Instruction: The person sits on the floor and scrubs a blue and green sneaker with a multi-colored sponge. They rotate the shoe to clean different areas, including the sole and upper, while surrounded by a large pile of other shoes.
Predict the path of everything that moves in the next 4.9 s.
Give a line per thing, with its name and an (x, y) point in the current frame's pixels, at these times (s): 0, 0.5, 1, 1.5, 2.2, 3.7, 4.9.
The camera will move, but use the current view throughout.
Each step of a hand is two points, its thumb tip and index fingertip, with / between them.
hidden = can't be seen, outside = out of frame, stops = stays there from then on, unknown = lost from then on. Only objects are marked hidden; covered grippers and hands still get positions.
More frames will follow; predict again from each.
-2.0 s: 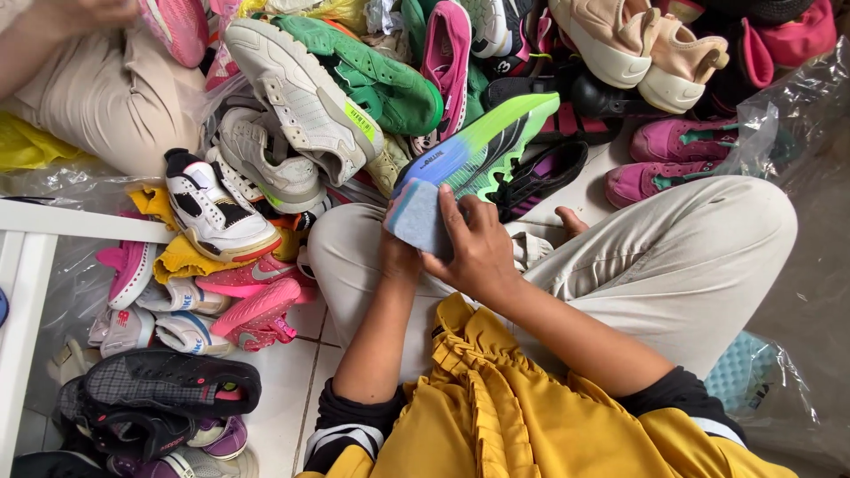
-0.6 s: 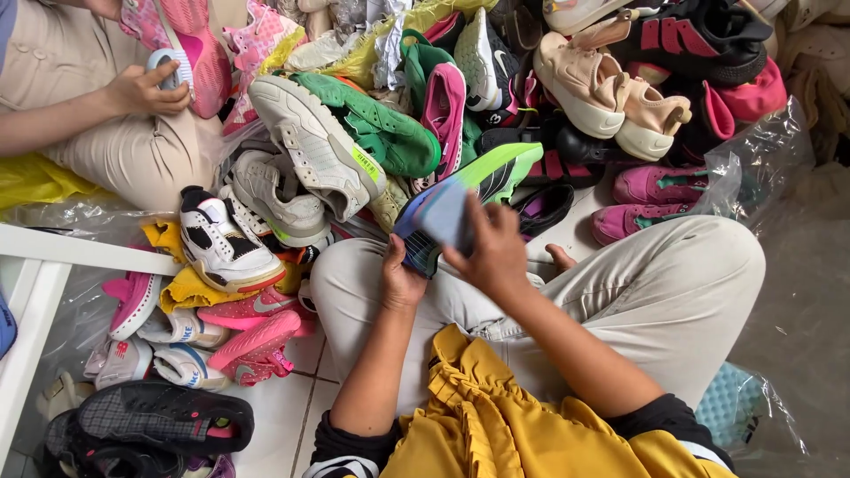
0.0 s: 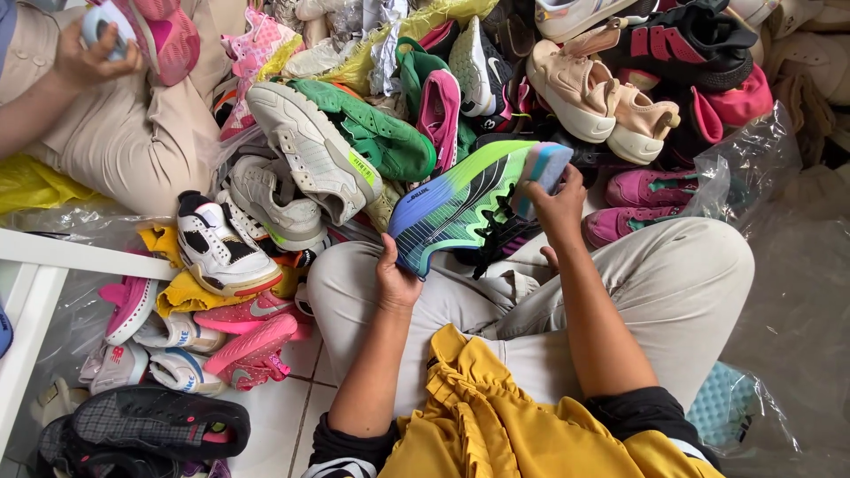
blue and green sneaker: (465, 206) (464, 206) (466, 205) (457, 222) (466, 209) stops
blue and pink sponge: (542, 178) (528, 181) (526, 180) (489, 184) (529, 173) (532, 178) (532, 195)
left hand: (382, 230)/(405, 219) (402, 225)/(432, 230) (445, 248)/(405, 210) (428, 262)/(442, 223) (421, 254)/(441, 219) (424, 252)/(434, 215) (444, 240)/(424, 216)
right hand: (526, 184)/(565, 165) (519, 175)/(533, 172) (516, 170)/(533, 172) (484, 212)/(512, 168) (519, 185)/(549, 169) (529, 192)/(545, 172) (531, 210)/(525, 184)

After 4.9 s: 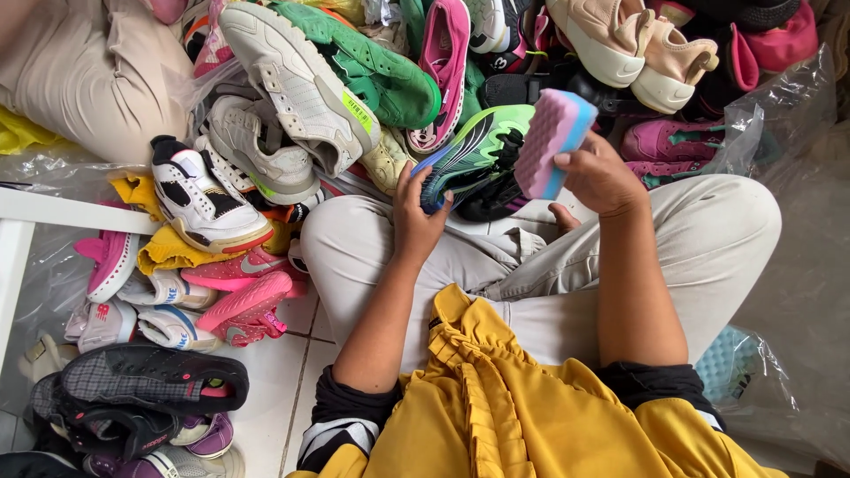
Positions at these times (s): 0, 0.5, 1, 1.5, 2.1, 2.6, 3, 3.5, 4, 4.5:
blue and green sneaker: (475, 159) (479, 159) (470, 162) (471, 153) (465, 154) (494, 142) (487, 130) (490, 157) (472, 158) (502, 162)
blue and pink sponge: (554, 143) (509, 170) (518, 165) (524, 160) (525, 161) (605, 116) (501, 168) (555, 127) (503, 159) (584, 115)
left hand: (451, 194)/(430, 166) (459, 206)/(444, 175) (471, 197)/(467, 198) (488, 154)/(457, 167) (512, 131)/(508, 160) (455, 128)/(484, 131) (444, 159)/(468, 152) (452, 166)/(470, 159) (449, 172)/(465, 161) (435, 161)/(469, 157)
right hand: (552, 160)/(546, 131) (500, 162)/(508, 165) (518, 162)/(509, 147) (522, 160)/(514, 139) (528, 163)/(517, 140) (597, 150)/(635, 85) (511, 200)/(502, 139) (564, 163)/(577, 99) (527, 190)/(508, 131) (578, 154)/(620, 95)

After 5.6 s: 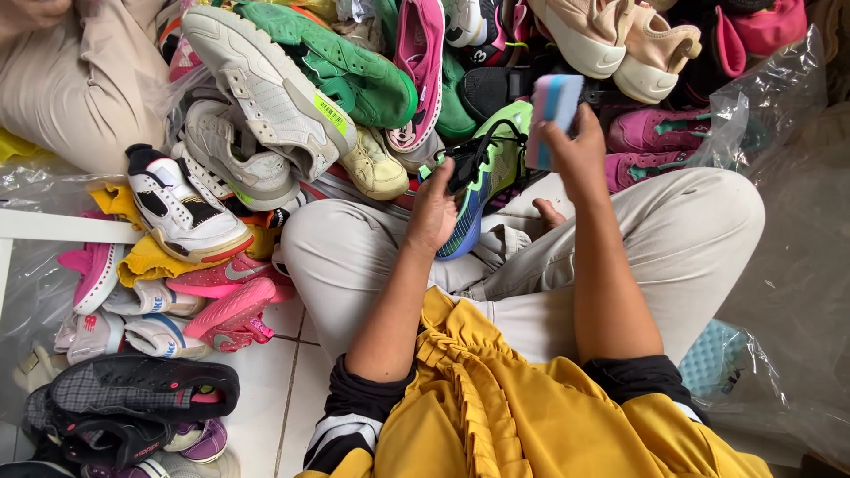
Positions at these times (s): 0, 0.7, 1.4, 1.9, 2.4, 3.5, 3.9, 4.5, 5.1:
blue and green sneaker: (481, 173) (469, 183) (462, 193) (466, 152) (445, 176) (454, 176) (456, 169) (447, 163) (452, 163)
blue and pink sponge: (554, 119) (534, 110) (485, 110) (414, 243) (474, 147) (502, 114) (535, 91) (463, 184) (517, 117)
left hand: (453, 153)/(472, 154) (469, 247)/(444, 197) (445, 224)/(436, 225) (412, 203)/(408, 202) (411, 199)/(408, 202) (408, 202)/(405, 202) (413, 201)/(410, 203) (402, 193)/(400, 198) (400, 195)/(396, 195)
right hand: (536, 124)/(552, 110) (520, 113)/(538, 95) (484, 155)/(501, 82) (426, 273)/(406, 211) (484, 176)/(484, 120) (497, 143)/(517, 85) (527, 110)/(560, 73) (493, 181)/(454, 157) (538, 132)/(523, 82)

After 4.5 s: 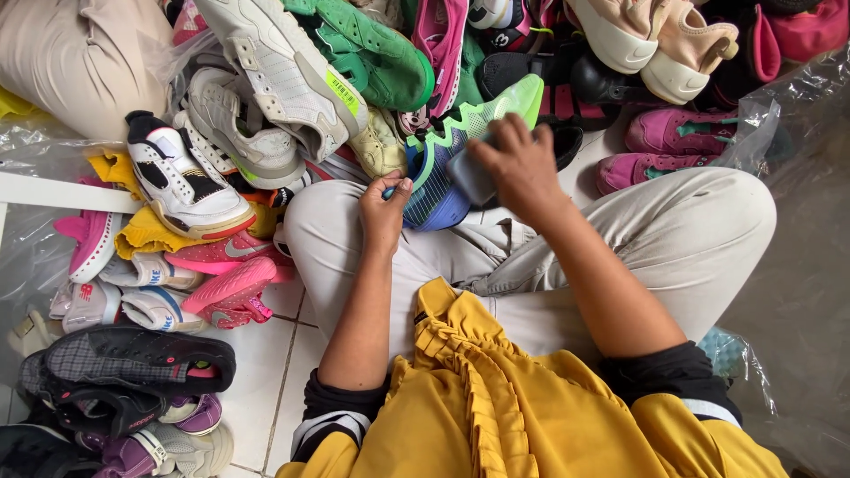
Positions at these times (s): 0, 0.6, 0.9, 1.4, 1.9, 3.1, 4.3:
blue and green sneaker: (458, 149) (463, 149) (464, 149) (473, 142) (465, 160) (439, 164) (466, 148)
blue and pink sponge: (474, 173) (536, 105) (555, 84) (438, 181) (536, 80) (482, 132) (550, 94)
left hand: (410, 177)/(407, 182) (408, 179)/(403, 179) (408, 180)/(404, 181) (408, 180)/(406, 181) (417, 186)/(413, 189) (390, 166)/(420, 187) (430, 185)/(418, 160)
right hand: (506, 172)/(468, 143) (557, 123)/(546, 68) (559, 120)/(586, 45) (454, 213)/(444, 166) (529, 107)/(556, 60) (481, 175)/(502, 109) (539, 120)/(568, 82)

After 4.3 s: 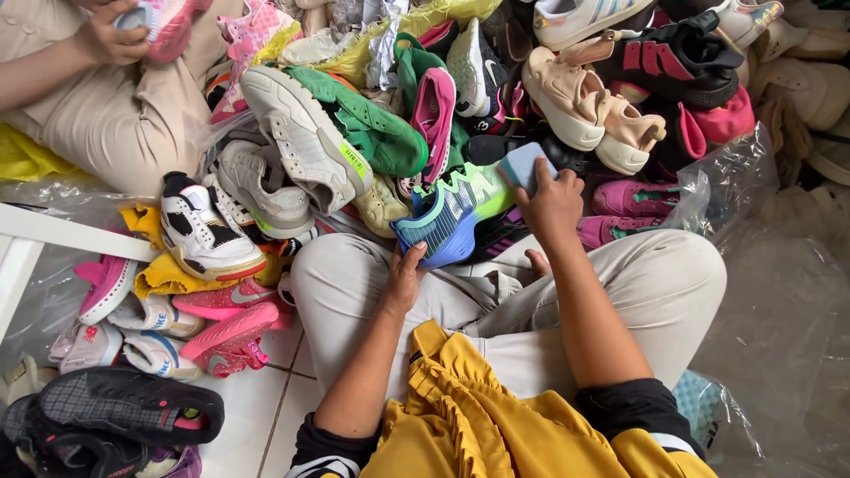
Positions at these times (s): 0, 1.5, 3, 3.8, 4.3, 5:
blue and green sneaker: (458, 210) (460, 220) (452, 211) (443, 224) (459, 218) (445, 203)
blue and pink sponge: (526, 169) (532, 174) (509, 179) (469, 198) (532, 171) (481, 195)
left hand: (427, 240)/(417, 220) (416, 240)/(434, 219) (421, 238)/(434, 230) (432, 239)/(433, 238) (427, 237)/(430, 237) (401, 237)/(382, 206)
right hand: (519, 189)/(540, 160) (524, 182)/(553, 158) (499, 200)/(521, 167) (467, 220)/(483, 183) (519, 191)/(550, 160) (494, 218)/(487, 178)

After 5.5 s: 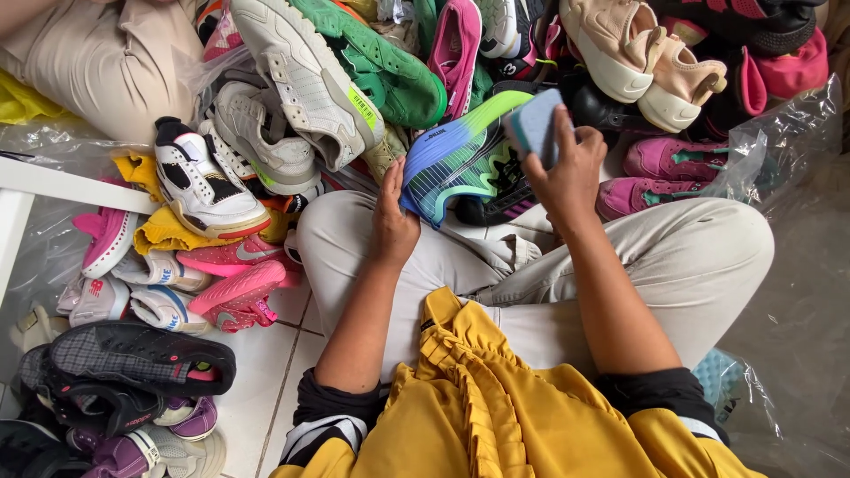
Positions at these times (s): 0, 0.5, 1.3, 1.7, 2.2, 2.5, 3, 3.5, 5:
blue and pink sponge: (537, 127) (486, 150) (544, 148) (548, 117) (544, 130) (540, 155) (530, 119) (546, 149) (551, 139)
left hand: (407, 194)/(395, 161) (406, 199)/(395, 163) (405, 190)/(399, 157) (428, 195)/(424, 159) (429, 194)/(424, 163) (428, 194)/(424, 162) (421, 193)/(423, 160) (425, 195)/(418, 161) (405, 196)/(382, 164)
right hand: (532, 159)/(560, 108) (490, 176)/(502, 132) (533, 154)/(557, 148) (537, 131)/(570, 100) (534, 137)/(561, 124) (536, 148)/(554, 145) (525, 137)/(550, 105) (538, 152)/(562, 143) (546, 137)/(571, 130)

